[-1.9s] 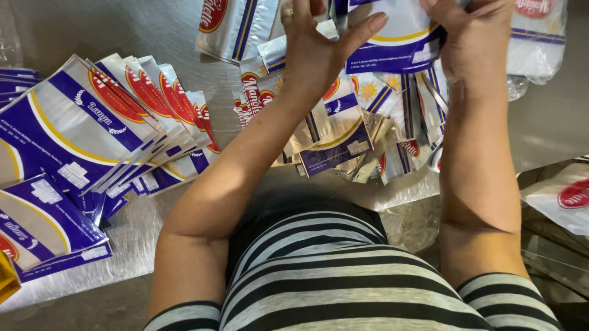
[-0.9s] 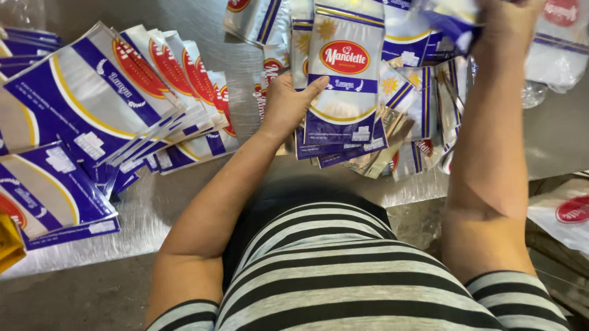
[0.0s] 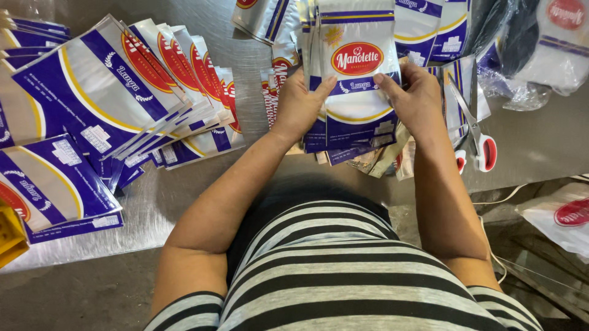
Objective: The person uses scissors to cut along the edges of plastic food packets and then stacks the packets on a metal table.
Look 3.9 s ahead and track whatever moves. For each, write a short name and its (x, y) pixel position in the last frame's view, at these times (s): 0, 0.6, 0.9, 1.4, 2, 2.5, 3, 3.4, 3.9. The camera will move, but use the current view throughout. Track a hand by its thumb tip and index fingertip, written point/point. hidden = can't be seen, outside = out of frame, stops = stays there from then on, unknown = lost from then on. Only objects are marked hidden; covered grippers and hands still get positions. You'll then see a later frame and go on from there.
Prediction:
stack of blue and silver plastic packets: (354, 81) (384, 150) (326, 171) (320, 159) (311, 169) (324, 155) (328, 157) (331, 154) (319, 125)
left hand: (335, 78)/(333, 75) (338, 160)/(350, 142) (281, 181)/(284, 167) (275, 158)/(268, 152) (281, 180)/(287, 167) (287, 158)/(293, 130) (292, 165)/(292, 147) (298, 162)/(295, 143) (291, 135)/(288, 124)
right hand: (380, 80)/(386, 71) (401, 165)/(401, 137) (364, 184)/(368, 170) (362, 166)/(362, 158) (343, 177)/(340, 161) (361, 161)/(360, 145) (358, 158)/(358, 144) (365, 161)/(363, 144) (444, 141)/(458, 125)

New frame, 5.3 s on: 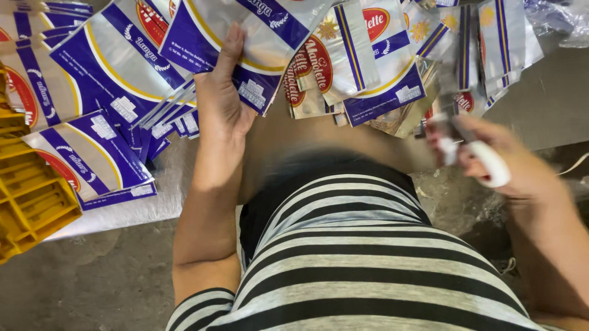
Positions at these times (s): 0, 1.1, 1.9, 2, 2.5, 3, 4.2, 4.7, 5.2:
red and white scissors: (460, 133) (388, 111) (388, 112) (389, 114) (384, 114) (392, 118) (514, 118) (521, 84) hidden
stack of blue and silver plastic packets: (244, 32) (307, 47) (325, 54) (329, 64) (324, 61) (329, 74) hidden (70, 93) (70, 93)
left hand: (236, 37)/(226, 19) (279, 53)/(278, 38) (293, 58)/(294, 50) (303, 65)/(305, 57) (302, 63)/(304, 55) (321, 77)/(321, 66) unknown
right hand: (470, 165)/(444, 125) (398, 171)/(383, 128) (393, 169)/(378, 133) (396, 168)/(379, 131) (387, 164)/(379, 135) (391, 161)/(380, 134) (489, 126)/(508, 104) (527, 103)/(552, 87) outside

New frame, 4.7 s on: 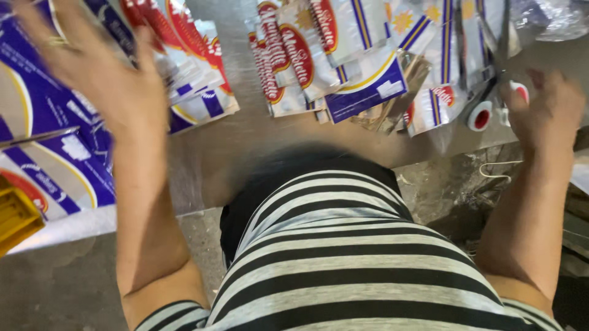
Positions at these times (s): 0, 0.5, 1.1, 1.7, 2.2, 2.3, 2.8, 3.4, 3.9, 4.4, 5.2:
red and white scissors: (499, 78) hidden hidden (501, 66) stops
stack of blue and silver plastic packets: hidden outside outside outside (416, 119) (384, 130) (343, 135) (346, 124) (350, 129) (350, 121) (351, 118)
left hand: (152, 51)/(59, 0) (395, 30)/outside (392, 18)/outside outside (347, 124)/(382, 103) (326, 136)/(348, 122) (300, 147)/(303, 131) (300, 136)/(298, 128) (305, 142)/(310, 129) (303, 136)/(305, 114) (304, 132)/(302, 128)
right hand: (504, 97)/(528, 81) outside outside outside (419, 134)/(417, 104) (406, 139)/(401, 124) (370, 152)/(373, 137) (381, 138)/(382, 121) (381, 134)/(382, 122) (383, 129)/(383, 111) (385, 125)/(385, 116)

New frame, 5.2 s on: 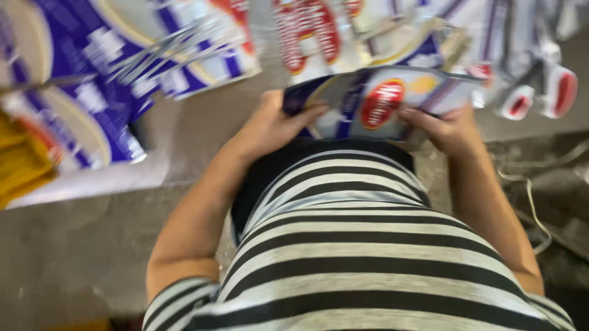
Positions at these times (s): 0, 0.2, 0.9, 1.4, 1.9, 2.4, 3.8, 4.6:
red and white scissors: (545, 60) (545, 60) (542, 74) (539, 80) (568, 104) (391, 105) (382, 81) (386, 89)
stack of blue and silver plastic packets: (373, 103) (378, 104) (341, 38) (302, 10) (224, 7) (269, 4) (296, 11) (323, 27)
left hand: (323, 113)/(319, 108) (330, 114)/(328, 105) (285, 67)/(281, 51) (256, 43)/(244, 20) (218, 15)/outside (245, 10)/outside (268, 15)/(267, 1) (298, 35)/(299, 25)
right hand: (408, 114)/(410, 104) (409, 116)/(412, 97) (518, 114)/(561, 89) (517, 124)/(556, 104) (538, 130)/(549, 108) (405, 170)/(375, 119) (383, 142)/(379, 115) (388, 141)/(374, 111)

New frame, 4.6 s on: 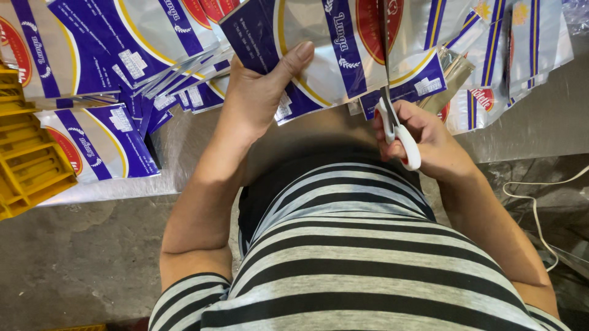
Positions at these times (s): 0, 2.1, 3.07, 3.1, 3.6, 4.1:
red and white scissors: (388, 101) (517, 130) (513, 116) (511, 113) (545, 95) (545, 95)
stack of blue and silver plastic packets: (331, 44) (60, 113) (31, 94) (26, 93) (58, 56) (58, 56)
left hand: (307, 50)/(308, 41) (127, 125)/(39, 116) (110, 52)/(62, 45) (109, 54)/(50, 44) (299, 70)/(271, 20) (459, 10)/outside
right hand: (391, 151)/(377, 123) (505, 130)/(525, 114) (511, 126)/(534, 108) (514, 124)/(538, 105) (480, 68)/(519, 28) outside

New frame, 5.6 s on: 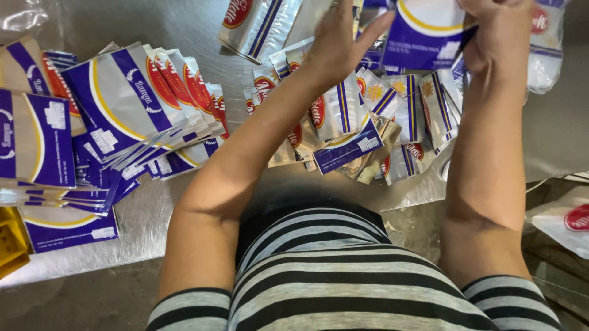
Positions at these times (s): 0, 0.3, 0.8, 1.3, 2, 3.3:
stack of blue and silver plastic packets: hidden (409, 66) (348, 177) (310, 183) (329, 185) (323, 170)
left hand: (386, 24)/outside (408, 62)/(390, 8) (298, 172)/(310, 158) (276, 192)/(271, 181) (279, 192)/(270, 184) (286, 177)/(283, 163)

